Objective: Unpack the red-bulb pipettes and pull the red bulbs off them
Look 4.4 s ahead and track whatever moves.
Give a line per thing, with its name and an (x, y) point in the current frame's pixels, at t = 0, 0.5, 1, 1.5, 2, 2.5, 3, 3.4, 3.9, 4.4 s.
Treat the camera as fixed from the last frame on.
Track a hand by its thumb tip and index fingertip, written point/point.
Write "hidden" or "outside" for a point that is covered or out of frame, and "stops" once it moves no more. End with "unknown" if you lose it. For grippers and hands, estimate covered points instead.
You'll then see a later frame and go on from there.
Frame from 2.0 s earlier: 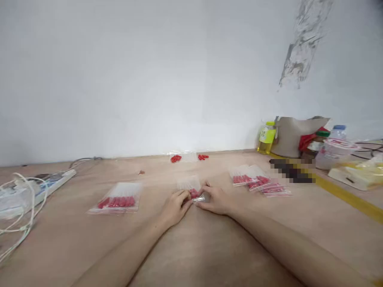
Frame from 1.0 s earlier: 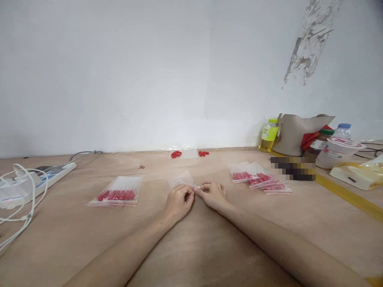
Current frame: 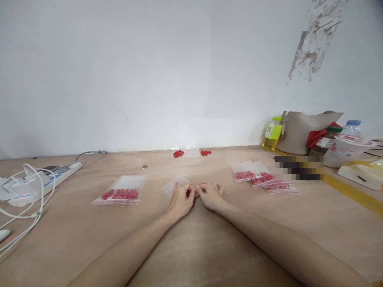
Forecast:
clear zip bag: (177, 187) (177, 188) (186, 195) (186, 197) (189, 193) (190, 193) (189, 194) (191, 193) (190, 192) (187, 187)
red-bulb pipette: hidden hidden hidden hidden hidden hidden hidden (200, 189) (207, 183) (224, 166)
left hand: (194, 190)/(196, 196) (193, 190)/(195, 197) (187, 186)/(190, 181) (188, 204)/(190, 190) (189, 200)/(190, 188) (191, 199)/(191, 189) (190, 199)/(191, 190) (190, 198)/(191, 191) (188, 197)/(189, 187) (183, 190)/(186, 182)
right hand: (197, 187)/(195, 195) (197, 189)/(195, 196) (200, 189)/(202, 194) (201, 191)/(204, 193) (199, 192)/(199, 190) (200, 203)/(200, 194) (200, 202)/(199, 194) (202, 199)/(201, 192) (213, 178)/(216, 177) (227, 169)/(223, 166)

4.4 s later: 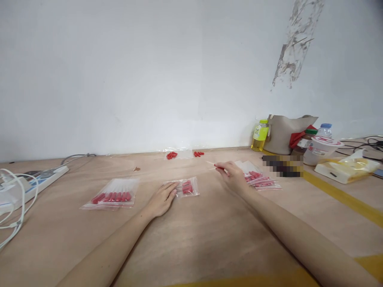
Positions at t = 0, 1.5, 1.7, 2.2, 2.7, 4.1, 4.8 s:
red-bulb pipette: (216, 167) hidden hidden hidden hidden (213, 179) (213, 179)
red-bulb pipette: hidden hidden hidden hidden hidden (207, 169) (203, 176)
right hand: (219, 169)/(215, 167) (212, 186)/(209, 186) (211, 187)/(209, 185) (201, 189)/(199, 190) (190, 197)/(191, 189) (213, 162)/(216, 161) (205, 186)/(200, 186)

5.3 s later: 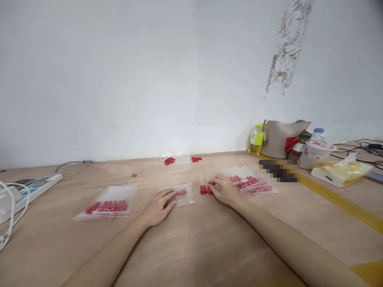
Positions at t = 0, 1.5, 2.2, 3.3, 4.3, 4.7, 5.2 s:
clear zip bag: (177, 195) (170, 203) (164, 196) (145, 184) stops
clear zip bag: (232, 175) (232, 175) (232, 175) (232, 175) (232, 175) (228, 176) (217, 173)
red-bulb pipette: hidden (214, 178) (212, 186) (214, 184) (217, 181) stops
left hand: (175, 201)/(177, 192) (184, 210)/(186, 195) (170, 196)/(169, 188) (139, 180)/(135, 174) (165, 198)/(165, 197) (171, 198)/(171, 198) (172, 198)/(172, 188)
right hand: (209, 186)/(207, 186) (217, 180)/(218, 179) (208, 192)/(210, 187) (215, 193)/(207, 188) (234, 185)/(229, 179) (228, 186)/(225, 187) (231, 170)/(228, 169)

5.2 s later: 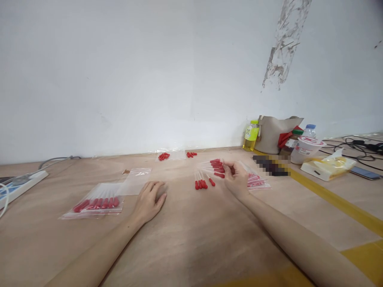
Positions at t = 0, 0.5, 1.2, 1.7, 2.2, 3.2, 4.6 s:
clear zip bag: (211, 170) (174, 213) (173, 220) (173, 220) (172, 220) (172, 220) (171, 225)
left hand: (165, 194)/(165, 185) (171, 201)/(172, 189) (175, 204)/(177, 204) (175, 204)/(178, 204) (175, 204)/(178, 204) (176, 205)/(179, 204) (187, 201)/(191, 206)
right hand: (225, 166)/(222, 165) (185, 194)/(187, 197) (219, 177)/(217, 171) (209, 180)/(209, 177) (210, 180)/(210, 183) (210, 181)/(211, 185) (196, 213)/(192, 213)

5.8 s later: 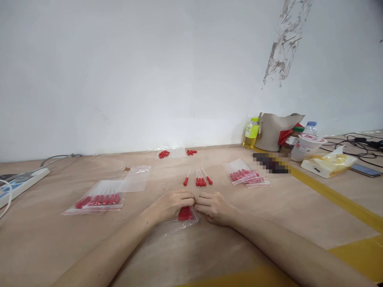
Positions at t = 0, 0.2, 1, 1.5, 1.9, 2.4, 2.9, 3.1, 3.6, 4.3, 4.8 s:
red-bulb pipette: hidden hidden hidden (191, 207) (211, 181) (212, 173) (212, 177) stops
bunch of red-bulb pipettes: hidden hidden hidden hidden hidden hidden hidden hidden (178, 213) (184, 213) (190, 211)
left hand: (192, 202)/(192, 211) (185, 194)/(192, 199) (173, 221)/(179, 202) (173, 219)/(178, 202) (172, 220)/(179, 203) (170, 221)/(178, 205) (170, 220)/(178, 205) (169, 220)/(176, 204) (168, 220)/(176, 206) (177, 219)/(183, 204) (177, 224)/(185, 204)
right hand: (200, 206)/(198, 213) (201, 211)/(200, 214) (188, 214)/(189, 205) (192, 213)/(192, 205) (221, 175)/(222, 173) (213, 176)/(216, 174) (211, 177)/(214, 177) (212, 177)/(216, 177) (204, 194)/(206, 195) (194, 223)/(193, 212) (198, 216)/(196, 208)

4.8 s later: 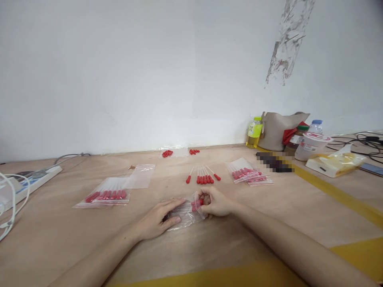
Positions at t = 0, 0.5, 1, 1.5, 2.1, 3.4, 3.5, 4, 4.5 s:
clear zip bag: (185, 213) (186, 213) (183, 211) (170, 215) (170, 209) (146, 182) stops
bunch of red-bulb pipettes: (192, 207) (197, 208) (200, 200) (216, 163) (209, 173) stops
left hand: (180, 218)/(187, 200) (179, 221)/(187, 202) (173, 219)/(183, 203) (166, 201)/(165, 203) (164, 197)/(158, 202) (195, 181)/(196, 178) (195, 181)/(196, 178) (194, 184)/(194, 177) (194, 185)/(190, 174)
right hand: (200, 212)/(197, 204) (206, 216)/(199, 209) (209, 201)/(204, 195) (220, 167)/(220, 162) (209, 178)/(208, 168) (213, 177)/(214, 179) (212, 177)/(214, 180) (216, 172)/(216, 175) (240, 171)/(250, 169)

